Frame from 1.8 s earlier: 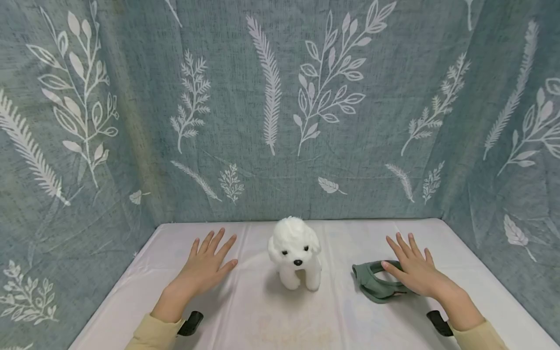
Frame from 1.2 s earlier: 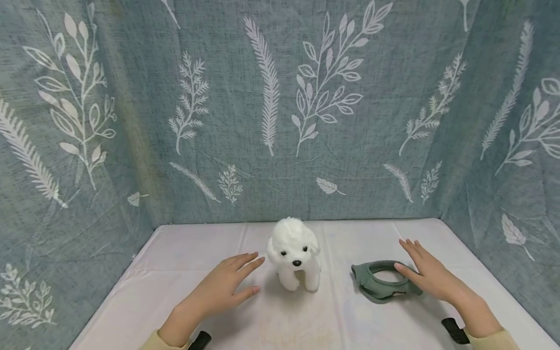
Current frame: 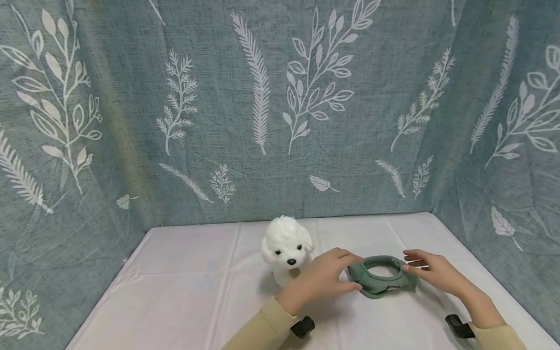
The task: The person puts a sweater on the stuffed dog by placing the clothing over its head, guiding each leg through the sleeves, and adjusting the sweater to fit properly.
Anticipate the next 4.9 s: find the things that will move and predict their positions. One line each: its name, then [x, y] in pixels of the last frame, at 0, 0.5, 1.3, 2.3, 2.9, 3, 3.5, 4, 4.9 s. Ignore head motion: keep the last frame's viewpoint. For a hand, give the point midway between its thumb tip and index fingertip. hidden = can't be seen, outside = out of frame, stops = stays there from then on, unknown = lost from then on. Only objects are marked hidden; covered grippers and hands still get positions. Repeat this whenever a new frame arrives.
green toy sweater: [382, 277] [382, 278] [380, 278] [379, 267] [370, 253] [367, 250] [342, 241] [310, 229] [283, 228]
left hand: [348, 270] [352, 266] [340, 270] [337, 253] [328, 237] [324, 234] [299, 224] [270, 214] [242, 217]
right hand: [387, 256] [386, 263] [386, 267] [388, 253] [382, 238] [380, 236] [358, 223] [329, 212] [298, 211]

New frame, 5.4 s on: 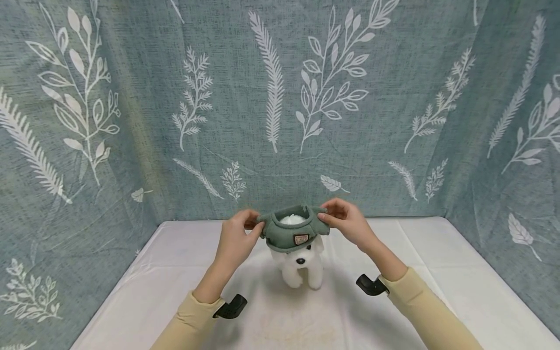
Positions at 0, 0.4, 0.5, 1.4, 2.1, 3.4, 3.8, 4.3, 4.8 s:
green toy sweater: [293, 230] [293, 234] [293, 235] [294, 236] [293, 236] [294, 244] [296, 253] [295, 256] [295, 246]
white stuffed dog: [298, 260] [298, 260] [298, 260] [298, 260] [298, 260] [298, 260] [296, 245] [295, 246] [294, 240]
left hand: [254, 220] [254, 225] [254, 228] [248, 224] [266, 251] [261, 259] [262, 267] [267, 263] [273, 252]
right hand: [307, 212] [309, 217] [310, 220] [320, 221] [303, 243] [307, 256] [310, 261] [307, 263] [300, 249]

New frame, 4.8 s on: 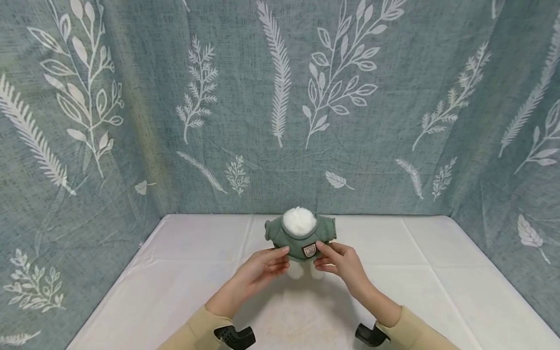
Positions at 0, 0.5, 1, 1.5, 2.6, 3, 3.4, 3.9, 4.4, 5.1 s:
left hand: [277, 249] [276, 243] [274, 251] [272, 254] [253, 224] [266, 221] [276, 222] [274, 227] [273, 233] [272, 233]
right hand: [304, 247] [308, 252] [312, 256] [312, 255] [324, 233] [311, 222] [298, 224] [300, 228] stops

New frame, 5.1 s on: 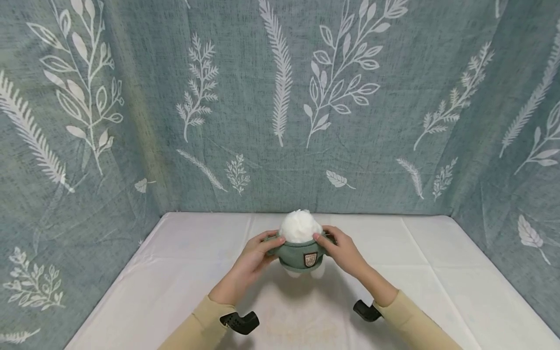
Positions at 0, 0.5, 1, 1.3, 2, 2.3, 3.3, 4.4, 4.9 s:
green toy sweater: [300, 254] [301, 252] [300, 253] [301, 255] [303, 261] [301, 266] stops
left hand: [272, 233] [283, 218] [288, 222] stops
right hand: [303, 229] [308, 247] [296, 253] [295, 254] [296, 266] [293, 273] [304, 261] [313, 241] [313, 246]

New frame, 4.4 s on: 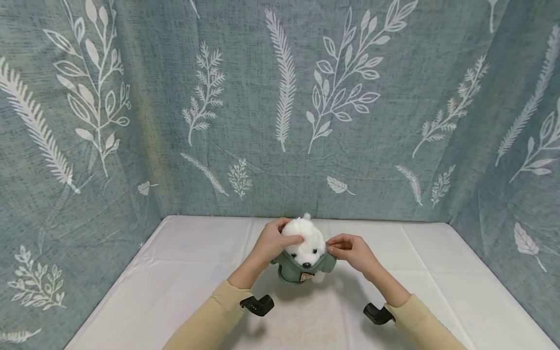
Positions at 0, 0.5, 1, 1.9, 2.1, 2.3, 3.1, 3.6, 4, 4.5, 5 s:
left hand: [290, 228] [289, 229] [290, 227] [271, 240] [271, 242] [268, 243] [261, 250] [269, 253] [265, 244] stops
right hand: [315, 244] [314, 250] [307, 226] [294, 229] [295, 230] [294, 229] [292, 232] [298, 231] [319, 245] [319, 239] [318, 239]

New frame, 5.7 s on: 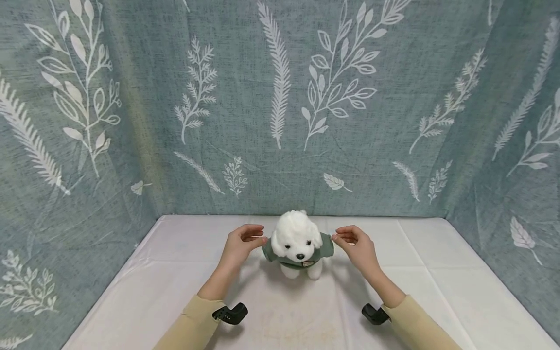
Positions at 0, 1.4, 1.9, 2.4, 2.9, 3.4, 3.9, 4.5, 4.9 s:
green toy sweater: [298, 262] [313, 270] [303, 261] [299, 256] [298, 255] [299, 252] [304, 248] [308, 258] [305, 264]
white stuffed dog: [297, 245] [311, 258] [303, 258] [301, 259] [302, 265] [303, 264] [305, 265] [301, 263] [300, 265]
left hand: [256, 231] [275, 236] [269, 226] [273, 229] [275, 234] [273, 231] [291, 256] [296, 280] [292, 260]
right hand: [320, 232] [310, 240] [302, 242] [299, 250] [298, 251] [302, 247] [312, 257] [305, 261] [307, 270]

